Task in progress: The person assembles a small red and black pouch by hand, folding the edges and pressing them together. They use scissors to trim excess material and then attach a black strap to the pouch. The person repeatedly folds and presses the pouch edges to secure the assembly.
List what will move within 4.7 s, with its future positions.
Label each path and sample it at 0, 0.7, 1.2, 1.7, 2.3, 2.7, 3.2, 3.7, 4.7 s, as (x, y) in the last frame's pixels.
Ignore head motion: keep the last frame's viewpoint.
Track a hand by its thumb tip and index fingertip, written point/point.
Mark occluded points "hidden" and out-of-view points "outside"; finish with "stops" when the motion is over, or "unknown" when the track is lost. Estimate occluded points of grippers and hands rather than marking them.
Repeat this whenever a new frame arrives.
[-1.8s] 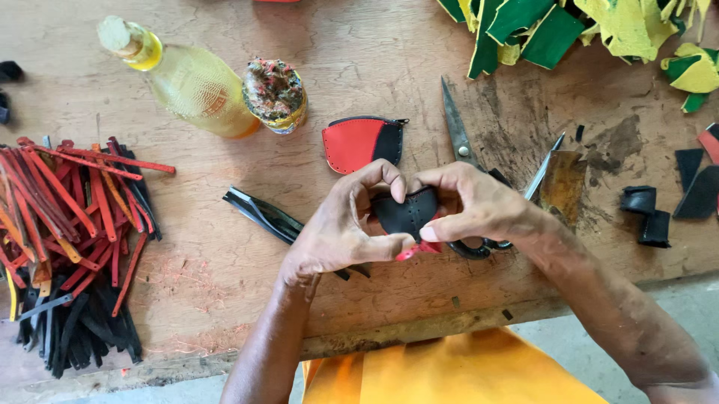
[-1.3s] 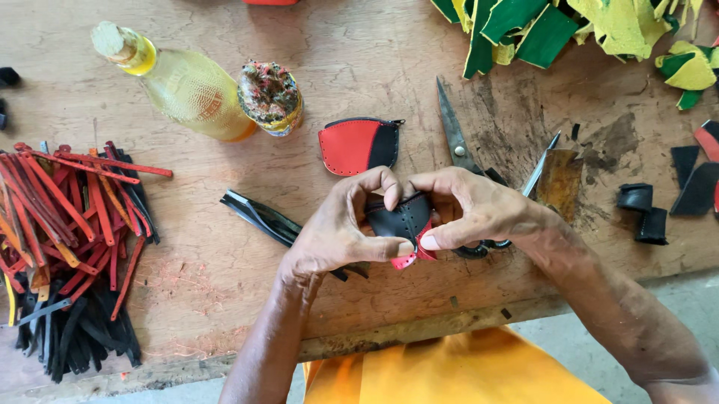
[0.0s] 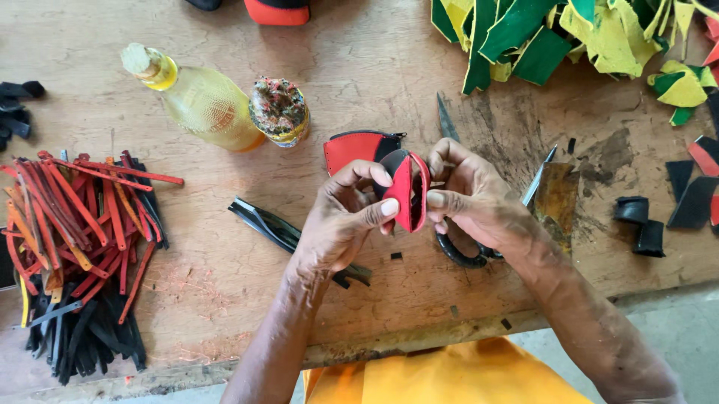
red and black leather pouch: (404, 191) (400, 186) (396, 187) (391, 193) (382, 199) (382, 199) (385, 203) stops
left hand: (392, 205)/(386, 181) (390, 202)/(379, 180) (395, 208)/(375, 178) (393, 211)/(366, 181) (387, 211)/(359, 190) (387, 210)/(361, 187) (391, 213)/(363, 194) stops
right hand: (436, 195)/(437, 173) (419, 196)/(429, 171) (414, 206)/(424, 172) (408, 213)/(419, 176) (406, 215)/(397, 174) (407, 208)/(411, 202) (405, 210)/(420, 206) (402, 212)/(413, 204) (408, 194)/(406, 197)

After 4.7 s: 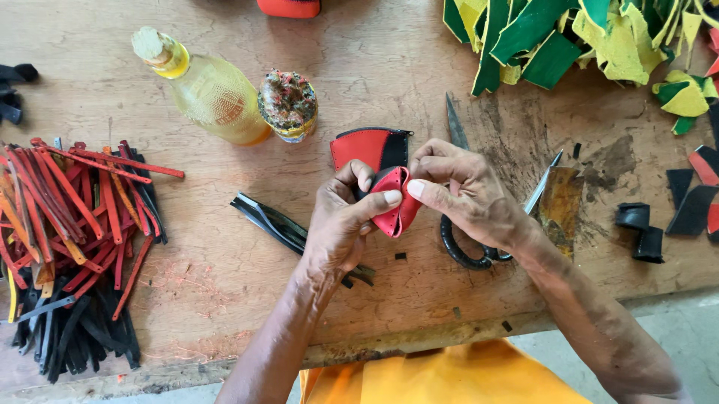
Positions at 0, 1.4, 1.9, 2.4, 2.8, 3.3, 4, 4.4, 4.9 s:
red and black leather pouch: (393, 200) (405, 214) (413, 216) (413, 213) (410, 209) (408, 210) stops
left hand: (394, 198)/(364, 189) (405, 228)/(386, 208) (408, 225)/(389, 217) (410, 229)/(386, 219) (409, 227)/(385, 217) (410, 228)/(384, 220) (407, 231)/(387, 211) (406, 221)/(386, 204) (406, 221)/(387, 198)
right hand: (414, 190)/(412, 193) (432, 230)/(428, 220) (436, 232)/(437, 222) (432, 232)/(438, 218) (425, 230)/(436, 213) (421, 231)/(439, 214) (428, 230)/(441, 213) (425, 221)/(429, 219) (428, 230)/(416, 223)

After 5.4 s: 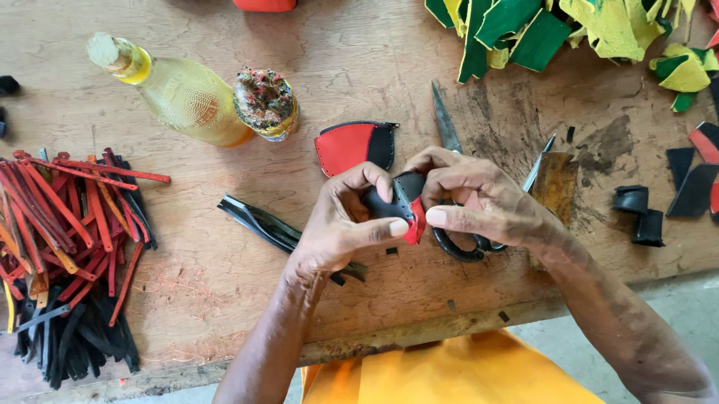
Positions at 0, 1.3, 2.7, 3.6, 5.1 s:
left hand: (406, 228)/(386, 198) (405, 230)/(387, 204) (404, 236)/(399, 196) (406, 223)/(401, 195) (409, 231)/(392, 190)
right hand: (431, 225)/(424, 219) (429, 236)/(440, 228) (421, 242)/(426, 237) (428, 224)/(430, 214) (426, 225)/(432, 215)

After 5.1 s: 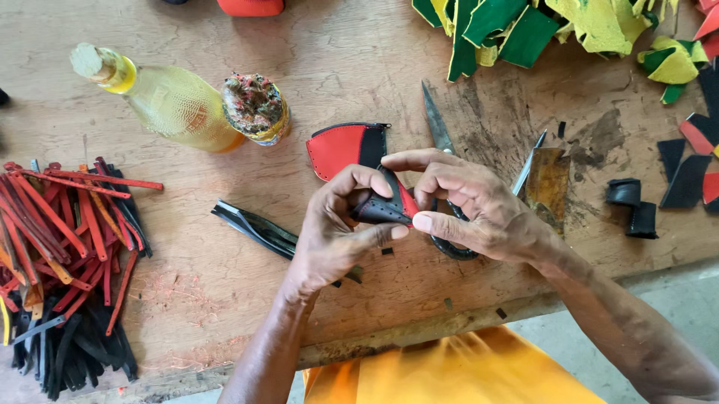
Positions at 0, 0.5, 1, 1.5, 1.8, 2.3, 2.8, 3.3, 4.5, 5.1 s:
red and black leather pouch: (389, 202) (382, 182) (394, 172) (383, 172) (382, 173) (390, 175) (390, 171) (393, 180) (398, 184) (400, 187)
left hand: (404, 232)/(386, 192) (345, 175)/(354, 169) (387, 212)/(367, 186) (385, 213)/(362, 178) (386, 215)/(362, 180) (401, 220)/(374, 190) (386, 217)/(368, 180) (397, 227)/(372, 196) (398, 205)/(393, 143) (393, 200)/(389, 145)
right hand: (420, 226)/(426, 215) (432, 221)/(421, 175) (412, 196)/(429, 144) (405, 201)/(392, 175) (406, 202)/(388, 172) (411, 203)/(390, 162) (417, 196)/(413, 177) (419, 207)/(419, 180) (412, 193)/(415, 167) (413, 190)/(412, 167)

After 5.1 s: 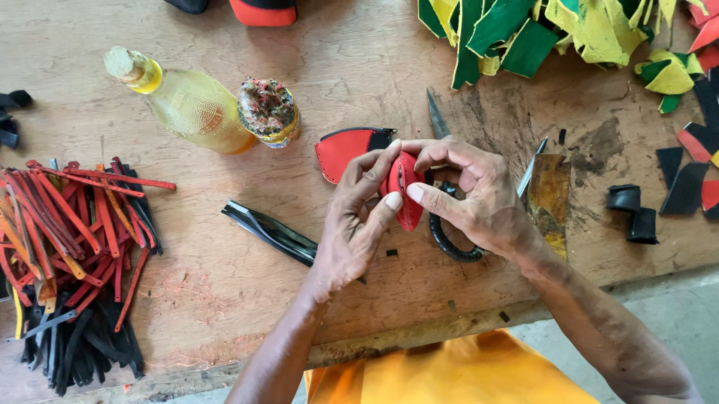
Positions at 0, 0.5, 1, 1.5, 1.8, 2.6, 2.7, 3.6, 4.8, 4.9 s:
red and black leather pouch: (404, 189) (403, 190) (397, 195) (405, 203) (407, 202) (406, 203) (405, 204) (407, 206) (394, 207) (395, 209)
left hand: (398, 201)/(395, 149) (397, 203)/(396, 149) (394, 213)/(400, 151) (405, 213)/(405, 158) (403, 209)/(408, 159) (403, 212)/(408, 159) (401, 214)/(409, 160) (402, 210)/(410, 166) (397, 214)/(396, 181) (398, 219)/(391, 186)
right hand: (417, 191)/(416, 170) (416, 196)/(415, 175) (413, 204)/(414, 181) (420, 202)/(417, 186) (420, 201)/(419, 187) (418, 206)/(418, 187) (417, 208)/(417, 188) (418, 204)/(419, 194) (414, 214)/(412, 200) (414, 221)/(413, 203)

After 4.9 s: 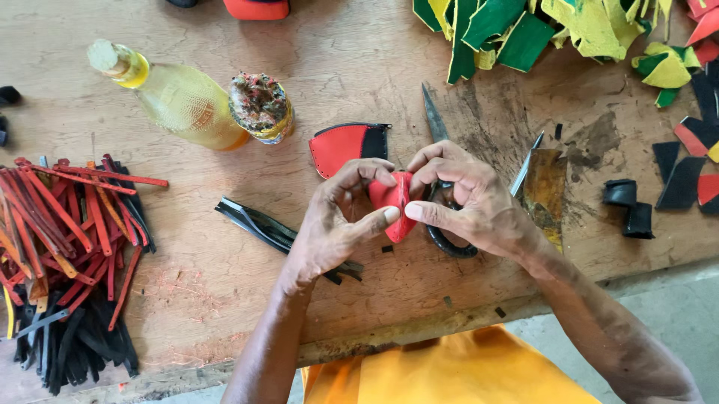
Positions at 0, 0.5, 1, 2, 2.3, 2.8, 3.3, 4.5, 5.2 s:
left hand: (396, 214)/(389, 182) (398, 223)/(388, 193) (396, 229)/(380, 200) (397, 231)/(379, 202) (396, 233)/(390, 208) (397, 235)/(388, 211) (394, 229)/(382, 196) (403, 241)/(386, 187) (385, 200)/(376, 165)
right hand: (412, 216)/(411, 199) (412, 220)/(417, 203) (405, 226)/(410, 214) (410, 229)/(414, 212) (416, 229)/(417, 215) (413, 234)/(415, 216) (404, 224)/(408, 208) (419, 233)/(415, 208) (405, 236)/(415, 205)

